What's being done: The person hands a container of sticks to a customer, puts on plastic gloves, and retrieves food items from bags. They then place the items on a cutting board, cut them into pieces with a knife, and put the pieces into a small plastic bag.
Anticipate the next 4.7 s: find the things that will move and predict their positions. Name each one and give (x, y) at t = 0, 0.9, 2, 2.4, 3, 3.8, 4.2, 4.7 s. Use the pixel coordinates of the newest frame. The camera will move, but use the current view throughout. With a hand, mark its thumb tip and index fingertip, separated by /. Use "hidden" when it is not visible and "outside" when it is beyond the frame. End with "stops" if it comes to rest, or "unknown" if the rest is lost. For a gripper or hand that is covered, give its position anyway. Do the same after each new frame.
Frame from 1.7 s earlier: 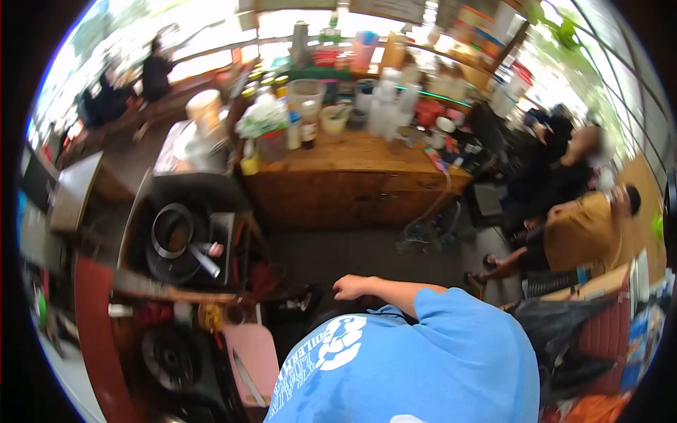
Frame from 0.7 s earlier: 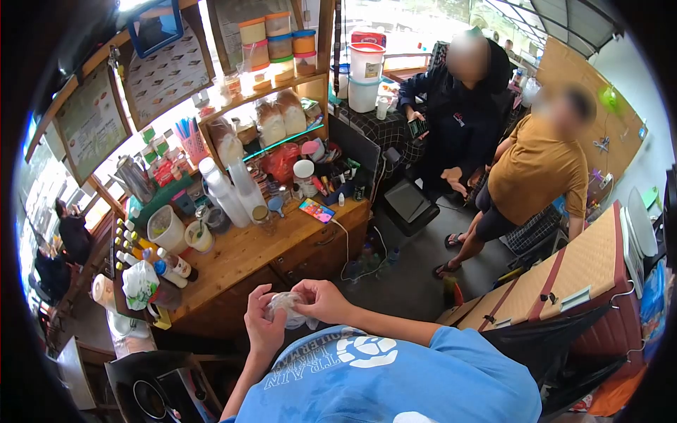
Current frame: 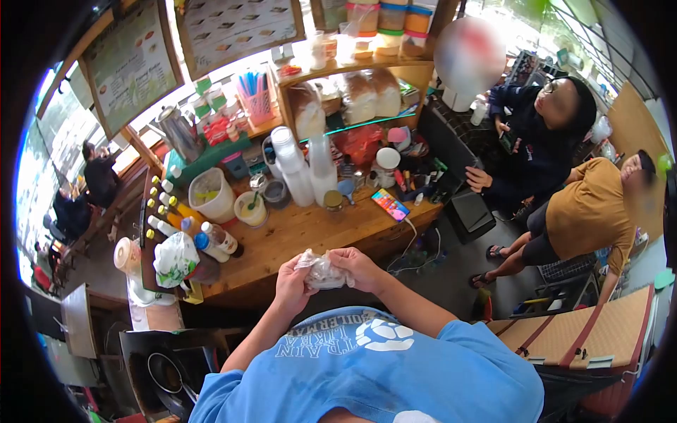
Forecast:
clear plastic glove: (329, 274) (336, 231) (396, 212) (380, 222) (266, 277) (215, 296) (215, 292) (211, 290)
left hand: (313, 261)/(316, 261) (329, 227)/(327, 224) (382, 219)/(379, 211) (368, 226)/(367, 212) (260, 268)/(260, 272) (213, 293)/(212, 289) (213, 291)/(213, 286) (211, 292)/(209, 283)
right hand: (329, 254)/(321, 262) (343, 216)/(336, 223) (403, 185)/(411, 199) (380, 208)/(379, 213) (245, 181)/(247, 180) (252, 173)/(257, 171) (251, 168)/(255, 166) (255, 177)/(259, 177)

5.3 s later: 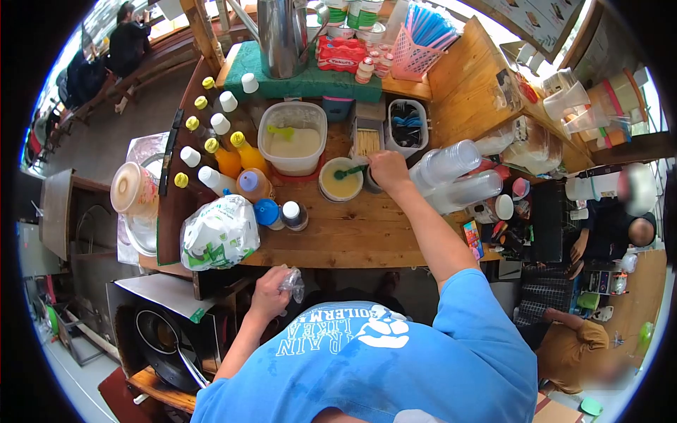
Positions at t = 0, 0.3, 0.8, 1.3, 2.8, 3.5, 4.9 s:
clear plastic container of wooden sticks: (367, 142) (371, 147) (482, 260) (579, 292) (590, 293) (588, 295) (528, 302)
clear plastic glove: (293, 283) (307, 281) (345, 288) (433, 316) (449, 335) (448, 337) (422, 323)
left hand: (289, 282)/(292, 272) (299, 280)/(314, 263) (335, 291)/(358, 278) (424, 318)/(442, 311) (444, 342)/(456, 334) (443, 345)/(453, 337) (423, 326)/(426, 323)
right hand: (374, 163)/(374, 164) (376, 170)/(379, 172) (483, 297)/(485, 295) (570, 310)/(571, 309) (585, 306)/(585, 305) (580, 308)/(580, 309) (518, 324)/(519, 322)

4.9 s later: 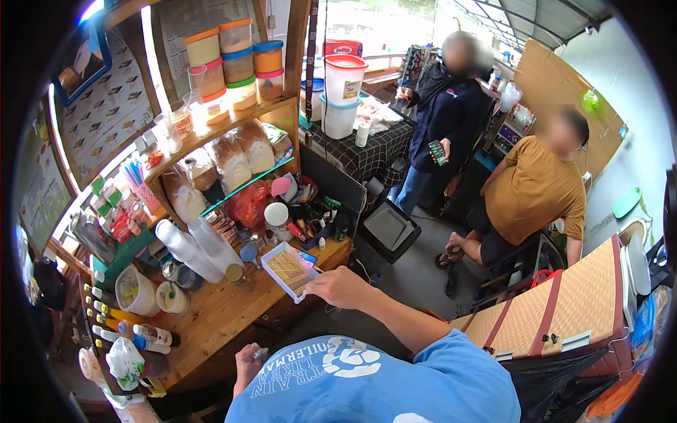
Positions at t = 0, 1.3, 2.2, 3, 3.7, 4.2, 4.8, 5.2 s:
clear plastic container of wooden sticks: (289, 270) (244, 304) (151, 301) (144, 288) (150, 266) (147, 259) (147, 250) (130, 268)
clear plastic glove: (259, 354) hidden hidden hidden hidden hidden hidden (171, 370)
left hand: (265, 356)/(264, 352) (263, 361)/(259, 355) (215, 397)/(212, 393) (208, 406)/(206, 403) (200, 412)/(200, 410) (195, 412)/(195, 410) (202, 409)/(201, 407) (159, 361)/(165, 355)
right hand: (317, 293)/(314, 291) (279, 320)/(277, 318) (175, 312)/(176, 311) (167, 297)/(169, 298) (167, 272)/(170, 272) (162, 268)/(166, 268) (159, 253)/(161, 253) (154, 321)/(149, 313)

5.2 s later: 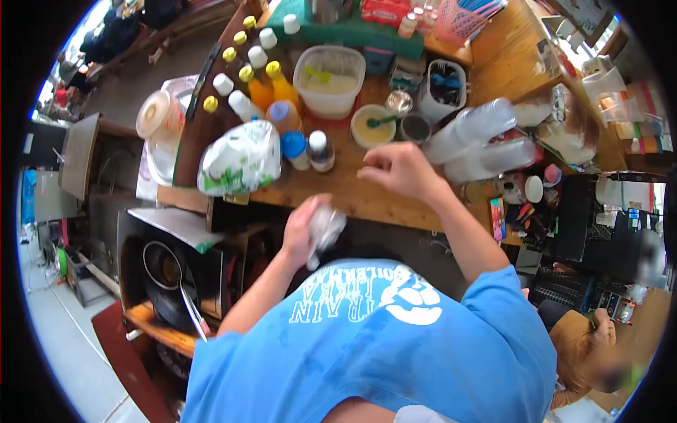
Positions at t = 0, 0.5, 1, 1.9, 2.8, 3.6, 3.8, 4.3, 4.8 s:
clear plastic glove: (326, 228) (499, 278) (537, 342) (556, 353) (582, 350) (574, 349) (565, 345) (570, 338) (583, 341)
clear plastic glove: hidden (474, 256) (546, 329) (553, 359) (564, 349) hidden hidden hidden hidden
left hand: (317, 206)/(329, 201) (486, 261)/(491, 253) (553, 331)/(556, 319) (555, 357)/(555, 358) (563, 351)/(557, 355) (559, 354)/(568, 348) (559, 352)/(562, 345) (556, 351)/(560, 347) (562, 353)/(569, 352)
right hand: (372, 166)/(372, 149) (531, 268)/(522, 268) (552, 333)/(543, 330) (572, 333)/(571, 338) (589, 353)/(598, 341) (586, 348)/(591, 340) (575, 338)/(577, 337) (576, 338)/(583, 316) (589, 345)/(601, 324)

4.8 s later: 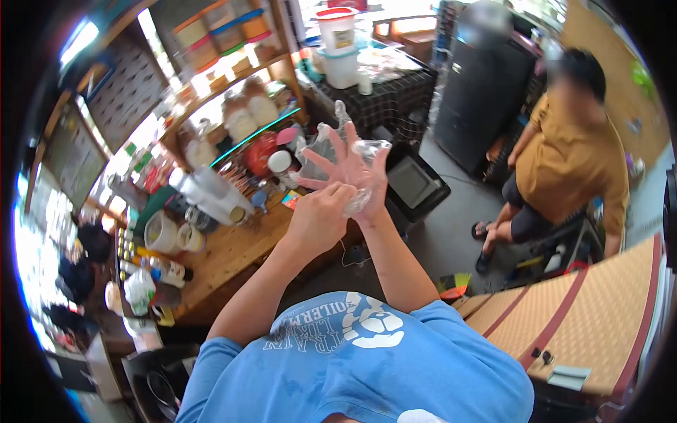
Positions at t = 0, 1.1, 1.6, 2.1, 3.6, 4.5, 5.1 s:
clear plastic glove: (347, 164) (123, 312) (124, 366) (136, 372) (165, 269) (172, 268) (179, 270)
clear plastic glove: hidden hidden hidden (123, 381) (143, 287) (145, 279) (159, 272)
left hand: (340, 208)/(349, 194) (149, 332)/(132, 320) (152, 384)/(145, 381) (119, 385)/(120, 368) (140, 294)/(146, 297) (146, 293)/(152, 302) (161, 280)/(163, 275)
right hand: (390, 146)/(345, 123) (108, 282)/(101, 289) (101, 339)/(108, 356) (132, 383)/(128, 376) (145, 271)/(147, 274) (154, 280)/(158, 264) (163, 281)/(168, 274)

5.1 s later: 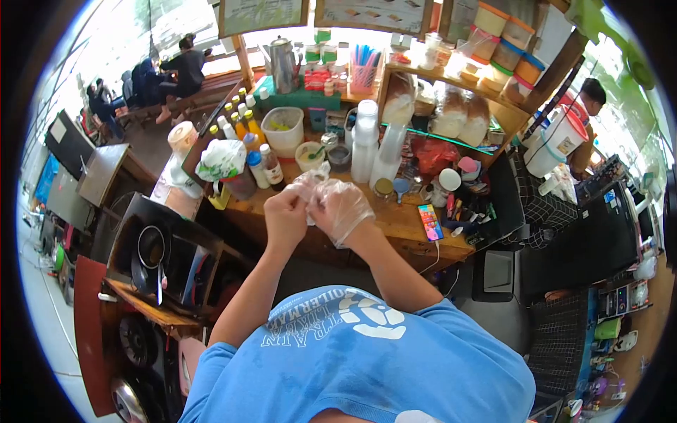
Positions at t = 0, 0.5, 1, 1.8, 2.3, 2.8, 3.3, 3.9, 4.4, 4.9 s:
clear plastic glove: (343, 210) (342, 226) (271, 261) (156, 337) (213, 279) (209, 276) (209, 272) (251, 338) (278, 420) outside
clear plastic glove: (311, 188) (311, 183) (234, 234) (128, 350) (191, 368) (252, 375) (311, 386) outside outside outside
left hand: (306, 198)/(310, 193) (305, 187)/(314, 174) (232, 227)/(237, 213) (112, 354)/(109, 337) (181, 380)/(175, 358) (237, 380)/(240, 372) (290, 388)/(296, 382) outside outside outside
right hand: (312, 203)/(322, 200) (312, 216)/(316, 208) (247, 265)/(242, 260) (151, 356)/(148, 355) (204, 277)/(200, 281) (206, 287)/(209, 287) (203, 285)/(205, 281) (251, 349)/(252, 347) outside outside

